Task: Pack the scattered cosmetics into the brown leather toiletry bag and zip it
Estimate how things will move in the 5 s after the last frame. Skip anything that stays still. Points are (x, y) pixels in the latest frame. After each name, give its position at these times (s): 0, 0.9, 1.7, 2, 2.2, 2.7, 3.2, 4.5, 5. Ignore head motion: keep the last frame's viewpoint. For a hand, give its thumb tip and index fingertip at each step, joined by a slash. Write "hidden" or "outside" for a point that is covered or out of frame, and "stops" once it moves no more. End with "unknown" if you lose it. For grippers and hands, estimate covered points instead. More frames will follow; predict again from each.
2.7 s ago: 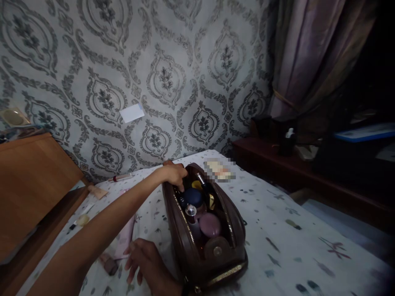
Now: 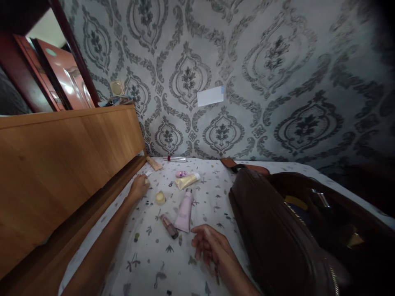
small yellow-lidded cream jar: hidden (196, 226) (196, 228) (193, 228) (193, 218) (283, 186) (295, 193) (297, 198) (298, 199)
left hand: (150, 182)/(151, 179) (198, 234)/(198, 214) (201, 239)/(200, 223) (197, 236)/(198, 223) (201, 225)/(202, 213) (306, 194)/(306, 185) (301, 195)/(297, 193) (309, 202)/(307, 197) (295, 183)/(296, 179)
right hand: (203, 225)/(191, 235) (207, 226)/(197, 226) (207, 226)/(200, 223) (217, 224)/(201, 231) (221, 223)/(200, 229) (220, 223)/(199, 230) (220, 224)/(199, 231) (215, 223)/(196, 233) (218, 226)/(197, 233)

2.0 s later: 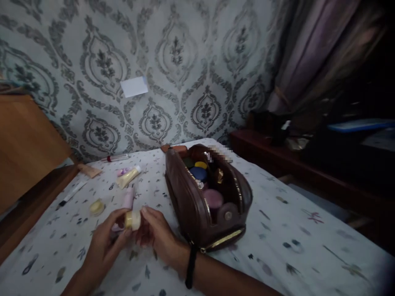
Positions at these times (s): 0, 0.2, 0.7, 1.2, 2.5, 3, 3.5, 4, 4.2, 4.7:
small yellow-lidded cream jar: (132, 220) (131, 210) (186, 154) (198, 158) (200, 161) stops
small yellow-lidded cream jar: (97, 207) (97, 207) (97, 207) (97, 207) (97, 207) (97, 207) (97, 207) (94, 207) (94, 206) (132, 216)
left hand: (128, 226)/(130, 213) (128, 214)/(131, 202) (187, 155)/(190, 150) (198, 158)/(197, 158) (204, 162)/(204, 159) (193, 151)/(195, 148) (107, 182)/(111, 182) (98, 208)/(99, 202) (98, 207)/(98, 200) (132, 223)/(135, 205)
right hand: (142, 206)/(135, 219) (146, 204)/(134, 217) (146, 204)/(134, 218) (145, 205)/(134, 220) (142, 206)/(132, 223) (144, 207)/(132, 222) (139, 207)/(131, 222) (135, 208)/(130, 222) stops

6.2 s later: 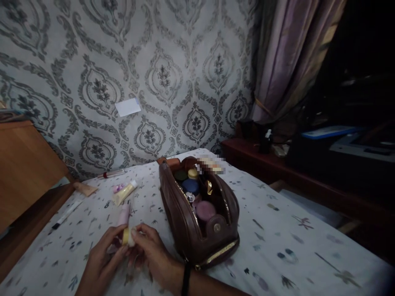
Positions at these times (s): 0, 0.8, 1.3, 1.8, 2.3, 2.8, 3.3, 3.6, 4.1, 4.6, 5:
small yellow-lidded cream jar: (128, 237) (178, 169) (189, 178) (189, 179) stops
yellow tube with white cap: (125, 192) (125, 192) (125, 192) (125, 192) (125, 192) (125, 192) (125, 192) (125, 190) (115, 216) stops
small pink and white patterned tube: (118, 187) (118, 187) (118, 187) (118, 187) (118, 187) (118, 187) (118, 187) (118, 187) (118, 187) (124, 186) (109, 204)
left hand: (127, 244)/(129, 228) (178, 171)/(179, 162) (190, 180)/(191, 176) (192, 181)/(191, 176) (165, 164)/(168, 159) (114, 213)/(115, 209) (111, 212)/(114, 207) (122, 200)/(121, 191) (111, 210)/(111, 211) (122, 191)/(121, 187) (105, 210)/(105, 205)
right hand: (133, 228)/(130, 233) (139, 218)/(126, 235) (138, 218)/(126, 238) (141, 219)/(126, 239) (137, 219)/(126, 238) (135, 221)/(127, 235) (134, 222)/(130, 232) (135, 222)/(128, 234) (133, 223)/(127, 237) (133, 223)/(127, 237) (130, 224)/(124, 237)

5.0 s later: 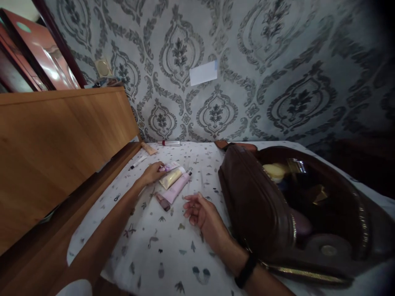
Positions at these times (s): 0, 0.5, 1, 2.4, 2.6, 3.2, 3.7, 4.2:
small mauve cosmetic bottle: (162, 201) (165, 202) (173, 204) hidden (186, 201) (185, 201) (188, 202) (197, 201)
beige cosmetic tube: (149, 148) (149, 148) (149, 148) (158, 156) stops
left hand: (165, 170)/(165, 167) (160, 203)/(162, 196) (167, 208)/(165, 208) (160, 164)/(161, 166) (164, 170)/(166, 173) (178, 196)/(175, 204) (181, 202)/(180, 198) (189, 206)/(198, 195)
right hand: (198, 191)/(186, 199) (195, 191)/(186, 199) (179, 207)/(177, 201) unknown

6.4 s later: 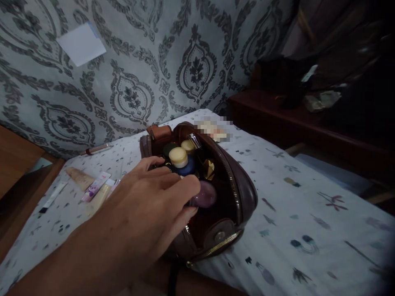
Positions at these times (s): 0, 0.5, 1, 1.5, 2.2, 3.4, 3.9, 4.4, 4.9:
lip gloss tube with dark red end: (97, 149) (97, 149) (97, 149) (97, 149) (97, 149) (97, 149) (98, 150) (104, 157) (103, 159)
left hand: (191, 203)/(194, 207) (194, 202)/(188, 218) (131, 192)/(143, 186) (106, 214)/(114, 209) (108, 209)/(105, 201) (92, 169)/(92, 165) (104, 148)/(109, 142) (108, 159)/(115, 156) (100, 189)/(105, 182)

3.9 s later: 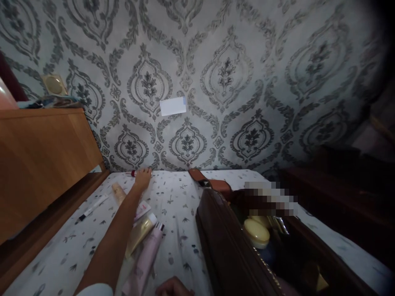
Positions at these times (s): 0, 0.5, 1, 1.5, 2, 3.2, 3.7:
yellow tube with white cap: (141, 232) (141, 232) (141, 232) (139, 230) (137, 232) (157, 287) (165, 277)
lip gloss tube with dark red end: (141, 173) (146, 183) stops
left hand: (148, 175)/(152, 170) (151, 188)/(156, 187) (143, 222)/(147, 214) (133, 244)/(134, 227) (130, 249)/(132, 228) (149, 295)/(145, 282) (167, 295)/(174, 253)

